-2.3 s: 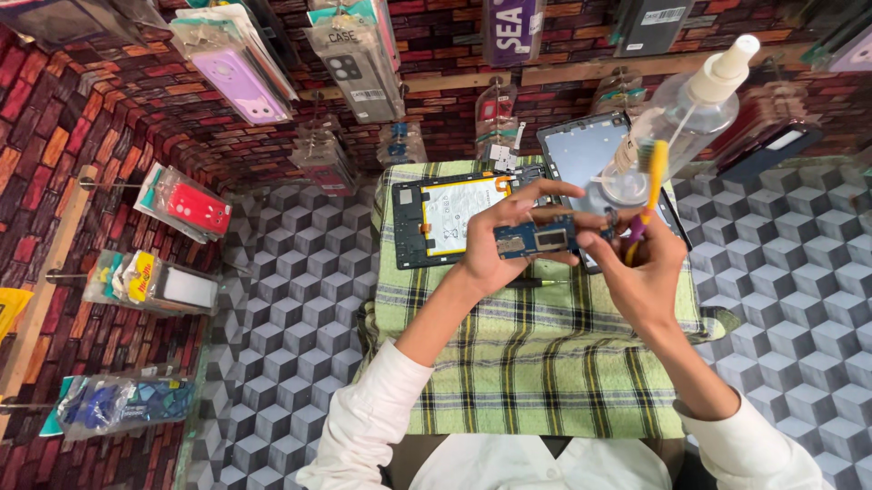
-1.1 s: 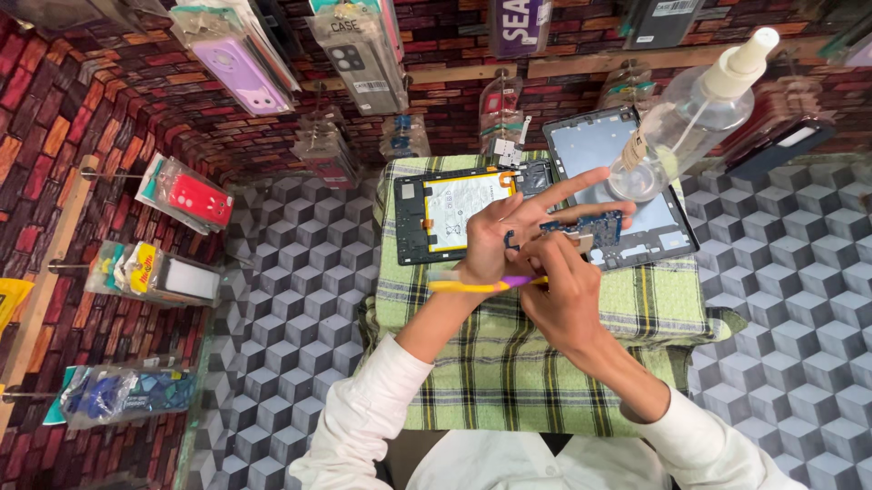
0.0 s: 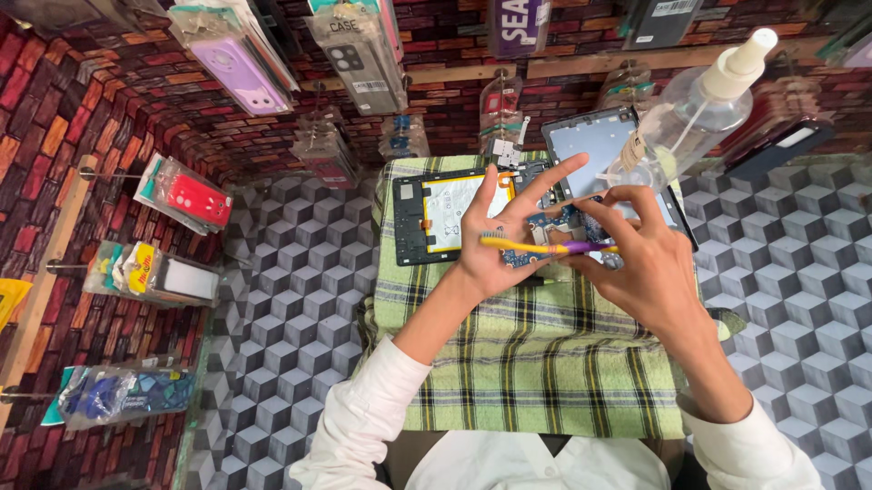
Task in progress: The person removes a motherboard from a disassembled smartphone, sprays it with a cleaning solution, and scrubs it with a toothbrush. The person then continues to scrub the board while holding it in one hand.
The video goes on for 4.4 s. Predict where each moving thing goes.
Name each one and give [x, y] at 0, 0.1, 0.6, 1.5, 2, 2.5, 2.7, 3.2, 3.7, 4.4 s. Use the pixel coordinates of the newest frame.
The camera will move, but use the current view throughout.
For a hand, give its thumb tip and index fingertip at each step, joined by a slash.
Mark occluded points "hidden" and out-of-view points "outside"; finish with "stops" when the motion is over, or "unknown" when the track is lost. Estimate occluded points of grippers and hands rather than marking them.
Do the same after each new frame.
blue motherboard: [548, 233] [549, 236] [550, 233] [549, 234] [545, 232] [548, 231] [537, 221] [525, 200] [532, 213] [540, 208]
yellow and purple toothbrush: [556, 248] [557, 251] [567, 270] [611, 293] [629, 249] [600, 253] [594, 250] [588, 248] [605, 250] [608, 243]
left hand: [484, 160]/[572, 168] [482, 161]/[577, 164] [482, 164]/[576, 157] [517, 226]/[580, 162] [503, 237]/[582, 168] [524, 238]/[596, 183] [503, 229]/[582, 172] [485, 210]/[563, 145] [488, 230]/[574, 149] [499, 228]/[575, 137]
right hand: [568, 263]/[582, 205] [574, 262]/[584, 207] [604, 244]/[591, 212] [595, 315]/[622, 288] [645, 288]/[635, 247] [626, 296]/[612, 245] [621, 294]/[607, 240] [613, 292]/[601, 239] [631, 295]/[623, 237] [625, 296]/[622, 239]

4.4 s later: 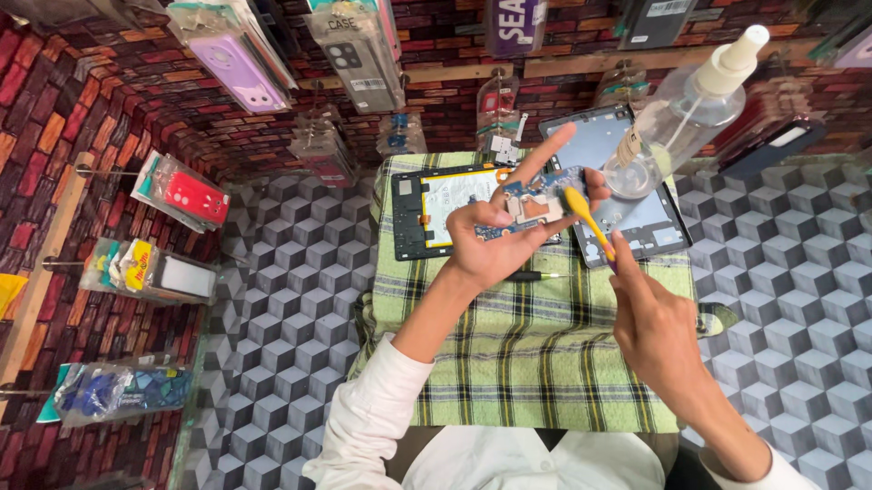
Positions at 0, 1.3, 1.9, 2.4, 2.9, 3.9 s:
blue motherboard: [534, 204] [539, 206] [523, 212] [546, 219] [525, 215] [526, 205]
yellow and purple toothbrush: [602, 240] [555, 255] [558, 263] [525, 270] [602, 248] [577, 253]
left hand: [494, 224]/[568, 134] [483, 183]/[549, 133] [457, 179]/[536, 137] [448, 177]/[564, 163] [451, 173]/[554, 159] [457, 163]/[547, 137]
right hand: [619, 292]/[616, 235] [590, 298]/[571, 244] [585, 307]/[566, 251] [559, 314]/[539, 257] [619, 296]/[611, 237] [603, 294]/[599, 247]

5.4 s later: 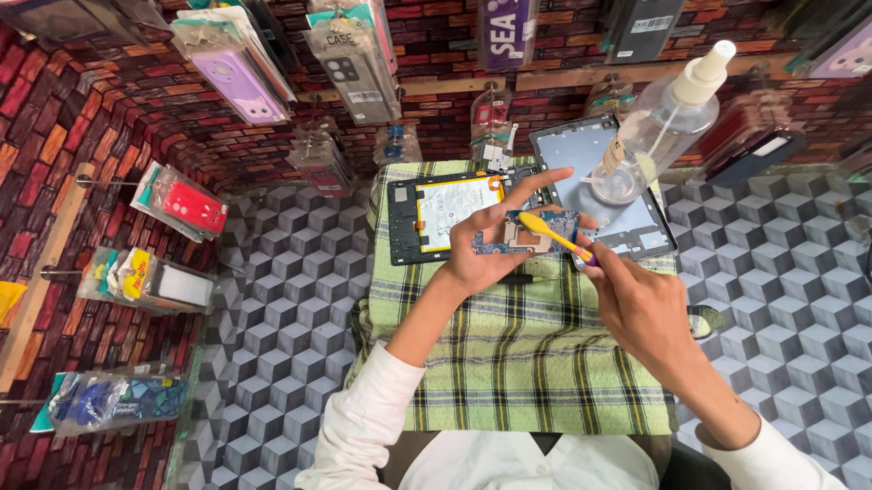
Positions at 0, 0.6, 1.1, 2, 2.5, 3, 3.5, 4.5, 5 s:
blue motherboard: [529, 233] [533, 242] [528, 235] [509, 223] [510, 225] [519, 221] [511, 208] [555, 257] [563, 230]
yellow and purple toothbrush: [575, 249] [576, 249] [594, 247] [602, 241] [583, 271] [589, 230] [580, 239] [635, 208] [605, 293]
left hand: [495, 209]/[565, 169] [498, 216]/[565, 176] [495, 208]/[565, 169] [461, 194]/[544, 157] [461, 204]/[536, 154] [479, 222]/[532, 144] [481, 225]/[524, 139] [529, 248]/[584, 196] [576, 280]/[527, 160]
right hand: [590, 268]/[593, 245] [599, 262]/[608, 253] [611, 258]/[618, 251] [611, 254]/[617, 247] [606, 273]/[609, 263] [597, 266]/[595, 256] [592, 269]/[591, 259] [602, 249]/[605, 247] [577, 267]/[599, 264]

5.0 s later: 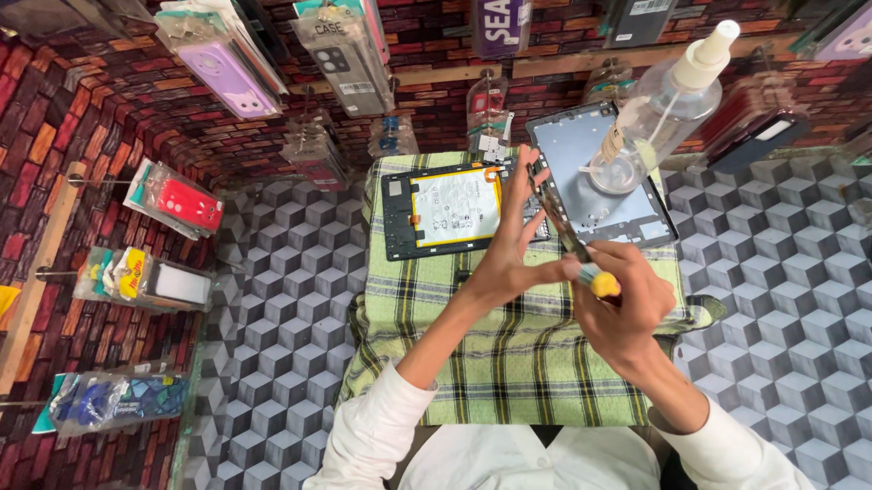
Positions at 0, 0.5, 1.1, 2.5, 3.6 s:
blue motherboard: [559, 222] [547, 236] [507, 209] [496, 211] [518, 221]
yellow and purple toothbrush: [602, 284] [544, 281] [533, 265] [542, 260] [526, 263]
left hand: [572, 273]/[522, 151] [506, 231]/[580, 180] [445, 192]/[539, 154] [445, 203]/[527, 146] [470, 206]/[556, 184]
right hand: [574, 259]/[596, 256] [545, 271]/[542, 246] [556, 295]/[546, 244] [555, 291]/[549, 261] [538, 301]/[530, 275]

